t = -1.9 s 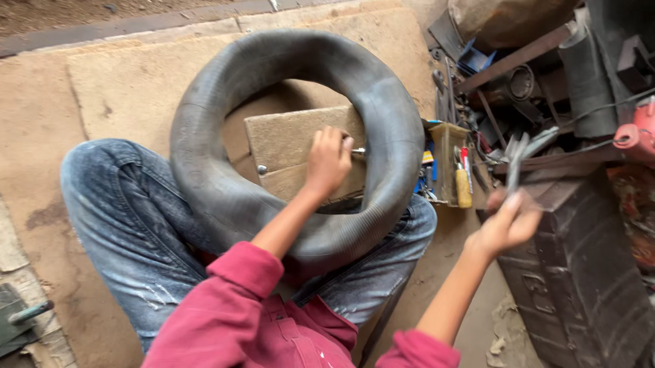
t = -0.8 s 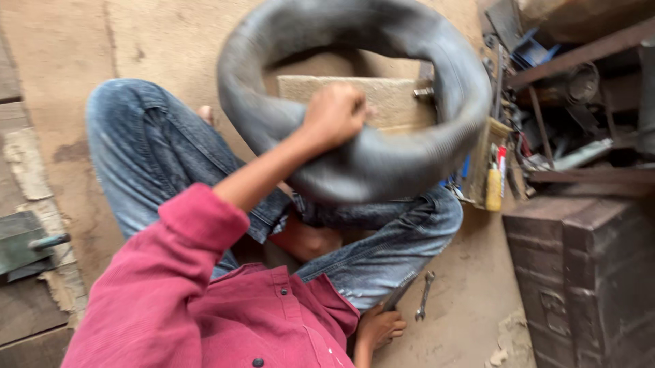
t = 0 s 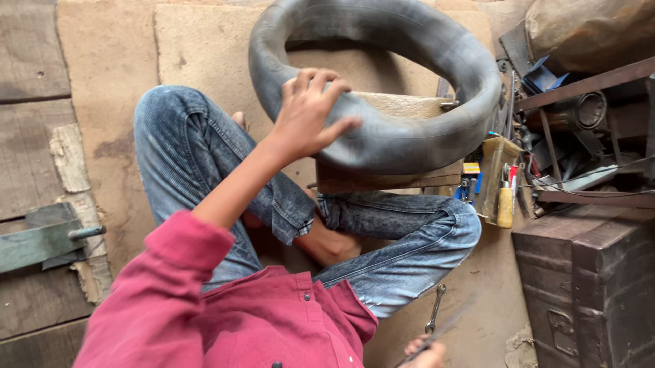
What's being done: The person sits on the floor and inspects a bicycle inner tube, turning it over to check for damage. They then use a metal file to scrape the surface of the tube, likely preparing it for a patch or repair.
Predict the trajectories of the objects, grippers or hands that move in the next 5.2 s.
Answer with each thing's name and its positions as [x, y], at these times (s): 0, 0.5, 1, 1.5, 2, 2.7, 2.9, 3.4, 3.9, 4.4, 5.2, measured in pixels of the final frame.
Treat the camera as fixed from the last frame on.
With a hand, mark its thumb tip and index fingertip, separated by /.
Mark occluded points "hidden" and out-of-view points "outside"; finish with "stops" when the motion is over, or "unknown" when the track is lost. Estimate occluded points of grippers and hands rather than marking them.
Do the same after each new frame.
gray rubber inner tube: [381, 141] [376, 129] [368, 120] [370, 116] [367, 116] [373, 118] [370, 103] [366, 81] [372, 81] [372, 85] [368, 88]
long metal file: [440, 332] [405, 138] [398, 122] [404, 147] [372, 150] [411, 159] [423, 120] [425, 74] [411, 49] [405, 63] [383, 110]
left hand: [357, 120]/[347, 90] [348, 138]/[347, 98] [352, 137]/[347, 91] [354, 136]/[347, 91] [353, 135]/[351, 92] [356, 87]/[338, 68] [358, 66]/[338, 60] [357, 48]/[341, 40] [357, 45]/[342, 37] [368, 122]/[358, 62] [359, 104]/[349, 56]
right hand: [439, 324]/[425, 322] [403, 159]/[422, 137] [389, 141]/[404, 119] [392, 177]/[417, 147] [369, 173]/[384, 144] [388, 177]/[419, 156] [401, 146]/[435, 128] [410, 98]/[449, 93] [393, 75]/[439, 50] [396, 97]/[422, 71] [384, 155]/[389, 133]

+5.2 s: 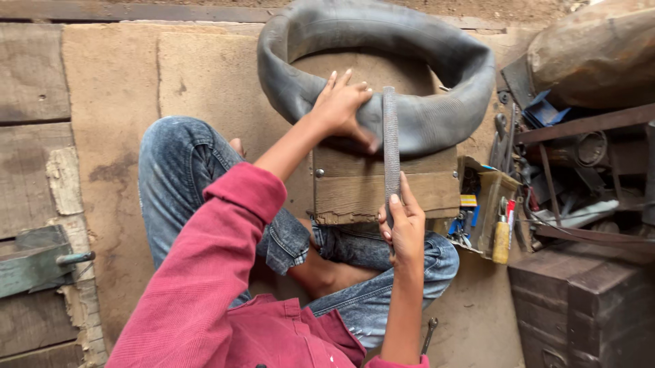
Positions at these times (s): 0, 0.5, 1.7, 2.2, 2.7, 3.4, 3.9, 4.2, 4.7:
long metal file: [392, 169] [382, 176] [379, 141] [382, 167] [374, 155] [388, 141] [409, 167] [395, 191] [395, 118]
left hand: [371, 138]/[364, 89] [370, 173]/[366, 96] [353, 196]/[362, 104] [353, 197]/[362, 105] [353, 186]/[359, 104] [370, 157]/[362, 108] [375, 126]/[368, 136] [377, 150]/[374, 138] [376, 158]/[376, 143]
right hand: [392, 196]/[400, 173] [384, 205]/[391, 180] [377, 169]/[390, 145] [380, 198]/[391, 176] [368, 190]/[384, 166] [396, 167]/[404, 153] [381, 197]/[380, 210] [382, 236]/[374, 248] [394, 161]/[380, 179]

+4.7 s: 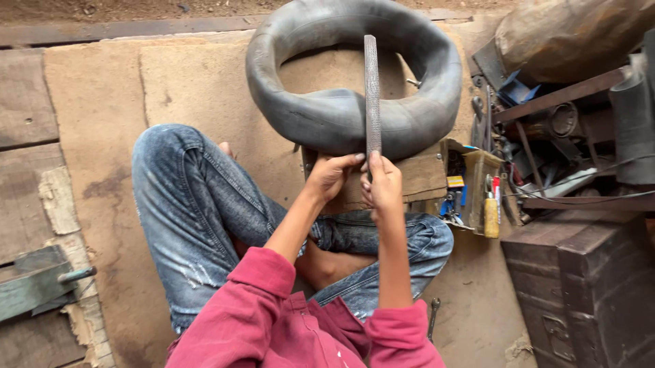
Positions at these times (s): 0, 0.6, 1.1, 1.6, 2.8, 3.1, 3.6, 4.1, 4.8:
long metal file: [374, 118] [377, 186] [365, 191] [380, 134] [390, 126] [368, 207] [375, 156] [388, 115] [380, 118]
left hand: [360, 158]/[359, 143] [361, 160]/[361, 149] [359, 158]/[363, 153] [358, 157]/[364, 154] [358, 167]/[361, 164] [347, 150]/[356, 145] [358, 161]/[362, 159] [358, 159]/[362, 160] [347, 140]/[359, 139]
right hand: [376, 158]/[366, 176] [376, 231]/[367, 246] [368, 226]/[358, 241] [379, 174]/[364, 190] [384, 166]/[372, 182] [362, 241]/[360, 244] [368, 197]/[359, 211] [385, 153]/[372, 173] [379, 154]/[362, 172]

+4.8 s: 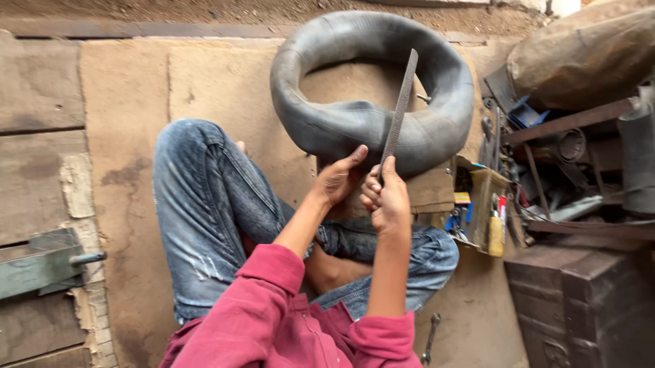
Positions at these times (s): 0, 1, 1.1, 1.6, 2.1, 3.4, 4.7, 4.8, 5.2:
gray rubber inner tube: [372, 133] [362, 124] [363, 130] [373, 137] [373, 139] [378, 137] [368, 145] [369, 135] [378, 150]
long metal file: [395, 128] [365, 207] [369, 181] [366, 235] [379, 234] [403, 134] [405, 143] [387, 168] [406, 136]
left hand: [362, 147]/[373, 147] [354, 141]/[365, 138] [360, 147]/[371, 146] [365, 150]/[372, 141] [367, 154]/[376, 149] [377, 167]/[380, 161] [372, 171]/[376, 166] [368, 167]/[371, 161] [378, 177]/[382, 186]
right hand: [392, 162]/[375, 179] [367, 248]/[353, 267] [372, 222]/[357, 240] [365, 265]/[351, 282] [377, 273]/[370, 273] [397, 174]/[405, 155] [395, 175]/[407, 158] [379, 210]/[392, 188] [397, 170]/[406, 153]

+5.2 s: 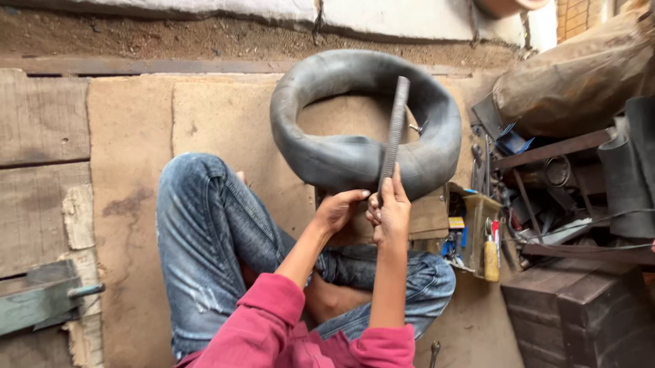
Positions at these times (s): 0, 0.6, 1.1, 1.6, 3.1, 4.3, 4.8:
gray rubber inner tube: [365, 166] [368, 172] [367, 163] [364, 162] [360, 159] [364, 159] [353, 155]
long metal file: [391, 151] [399, 160] [396, 147] [385, 154] [373, 210] [378, 217] [369, 212]
left hand: [366, 192]/[371, 201] [367, 201]/[373, 196] [367, 195]/[370, 181] [365, 190]/[367, 175] [359, 184]/[364, 177] [364, 187]/[369, 176] [357, 184]/[360, 171]
right hand: [384, 185]/[392, 168] [388, 194]/[397, 177] [390, 178]/[398, 162] [384, 193]/[393, 175] [368, 244]/[379, 221] [371, 251]/[384, 231] [367, 244]/[378, 223]

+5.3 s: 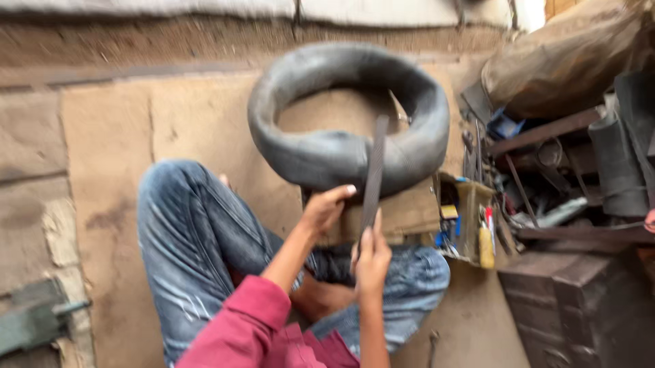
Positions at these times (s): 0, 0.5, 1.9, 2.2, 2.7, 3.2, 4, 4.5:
gray rubber inner tube: [349, 162] [356, 164] [354, 165] [355, 166] [355, 162] [362, 167] [354, 167] [353, 166]
long metal file: [372, 189] [391, 156] [379, 240] [396, 242] [378, 182] [386, 227] [376, 176] [383, 214]
left hand: [348, 194]/[351, 185] [355, 195]/[358, 185] [364, 195]/[368, 190] [363, 194]/[364, 184] [363, 192]/[367, 192] [369, 198]/[375, 193] [361, 196]/[366, 195] [362, 198]/[366, 195]
right hand: [365, 231]/[372, 210] [380, 199]/[389, 180] [373, 293]/[388, 268] [384, 293]/[400, 270] [373, 230]/[383, 205] [377, 263]/[389, 238] [376, 226]/[382, 203] [378, 257]/[393, 234]

